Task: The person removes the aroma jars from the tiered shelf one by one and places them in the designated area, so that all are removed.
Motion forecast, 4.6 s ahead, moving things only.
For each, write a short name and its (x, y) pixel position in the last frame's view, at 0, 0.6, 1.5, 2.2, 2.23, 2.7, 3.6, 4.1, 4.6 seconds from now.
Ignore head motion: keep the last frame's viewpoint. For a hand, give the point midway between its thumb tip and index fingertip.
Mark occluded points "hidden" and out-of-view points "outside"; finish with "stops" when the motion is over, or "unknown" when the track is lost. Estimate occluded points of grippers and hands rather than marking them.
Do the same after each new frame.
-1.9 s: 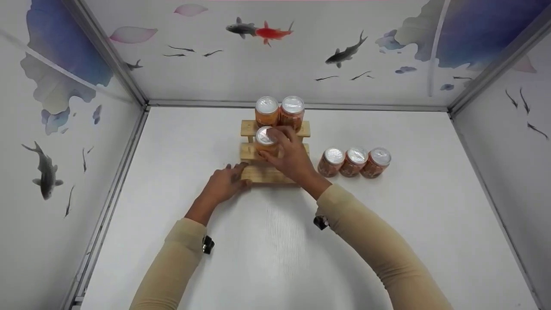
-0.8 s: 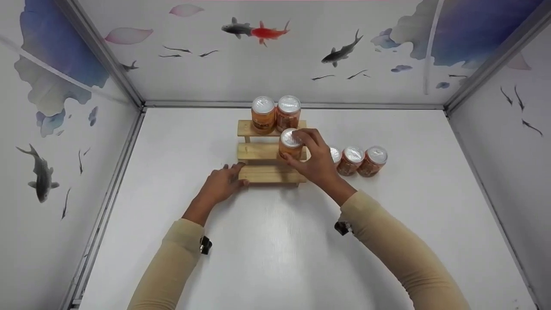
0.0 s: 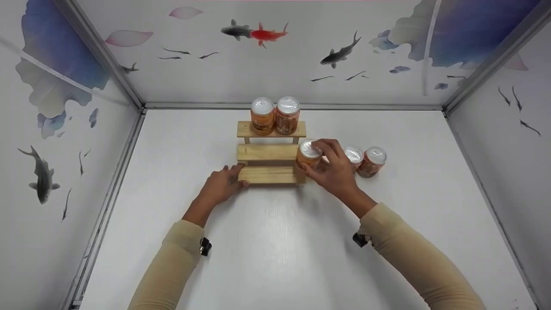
orange aroma jar with silver lid: (309, 155) (321, 164) (329, 179) stops
right hand: (311, 156) (323, 166) (331, 180) (332, 182) (332, 183) (333, 183) (335, 174) (329, 158) (316, 142)

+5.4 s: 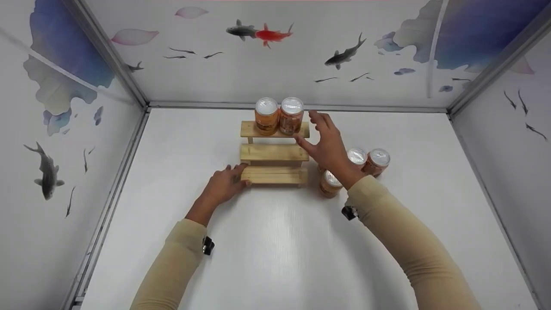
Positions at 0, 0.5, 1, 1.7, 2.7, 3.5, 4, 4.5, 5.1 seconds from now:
reddish-brown aroma jar with silver lid: (291, 115) (291, 115) (291, 114) (291, 114) (310, 121) (332, 135) (342, 143) (347, 148) (354, 156)
right hand: (305, 125) (297, 117) (295, 112) (295, 113) (313, 118) (335, 133) (345, 139) (351, 145) (358, 155)

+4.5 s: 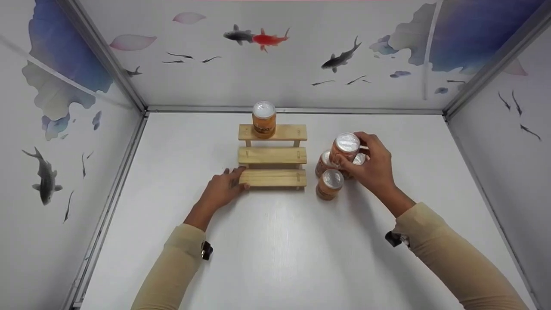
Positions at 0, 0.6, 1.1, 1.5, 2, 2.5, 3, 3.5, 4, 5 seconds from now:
reddish-brown aroma jar with silver lid: (344, 150) (351, 158) (358, 164) (360, 168) (362, 172) (358, 180) stops
right hand: (348, 147) (355, 157) (361, 163) (363, 165) (365, 170) (360, 179) stops

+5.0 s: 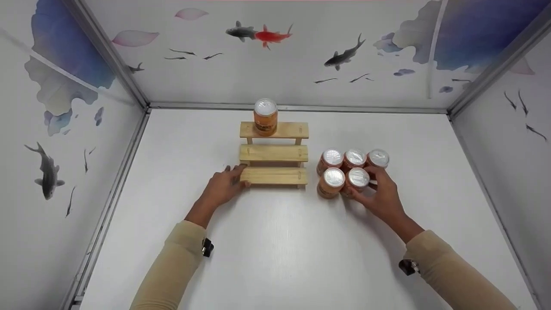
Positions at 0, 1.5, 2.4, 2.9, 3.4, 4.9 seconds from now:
right hand: (359, 181) (362, 177) (350, 161) (333, 152) (314, 144) (282, 125)

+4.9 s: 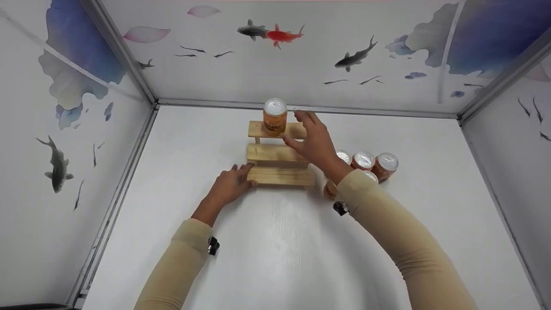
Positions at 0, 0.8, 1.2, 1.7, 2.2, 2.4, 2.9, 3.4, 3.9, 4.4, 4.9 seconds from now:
orange aroma jar with silver lid: (275, 116) (275, 115) (275, 115) (275, 115) (275, 116) (278, 115) (283, 116) (293, 118) (306, 122) (321, 125) (340, 135)
right hand: (291, 126) (283, 117) (281, 115) (278, 114) (279, 113) (280, 113) (286, 114) (295, 117) (308, 122) (324, 124) (343, 133)

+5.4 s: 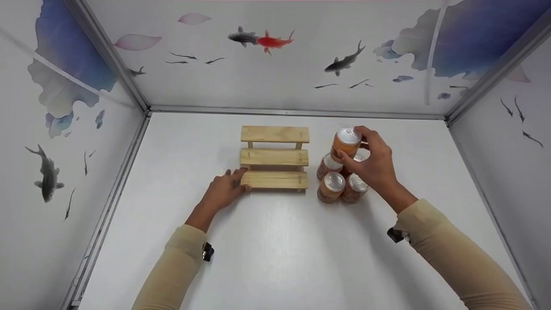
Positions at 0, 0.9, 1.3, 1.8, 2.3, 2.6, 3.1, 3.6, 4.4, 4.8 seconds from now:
orange aroma jar with silver lid: (345, 145) (370, 155) (380, 161) (387, 170) (388, 178) (385, 182) (382, 186) stops
right hand: (349, 142) (374, 153) (384, 159) (392, 169) (394, 178) (389, 183) (383, 187) stops

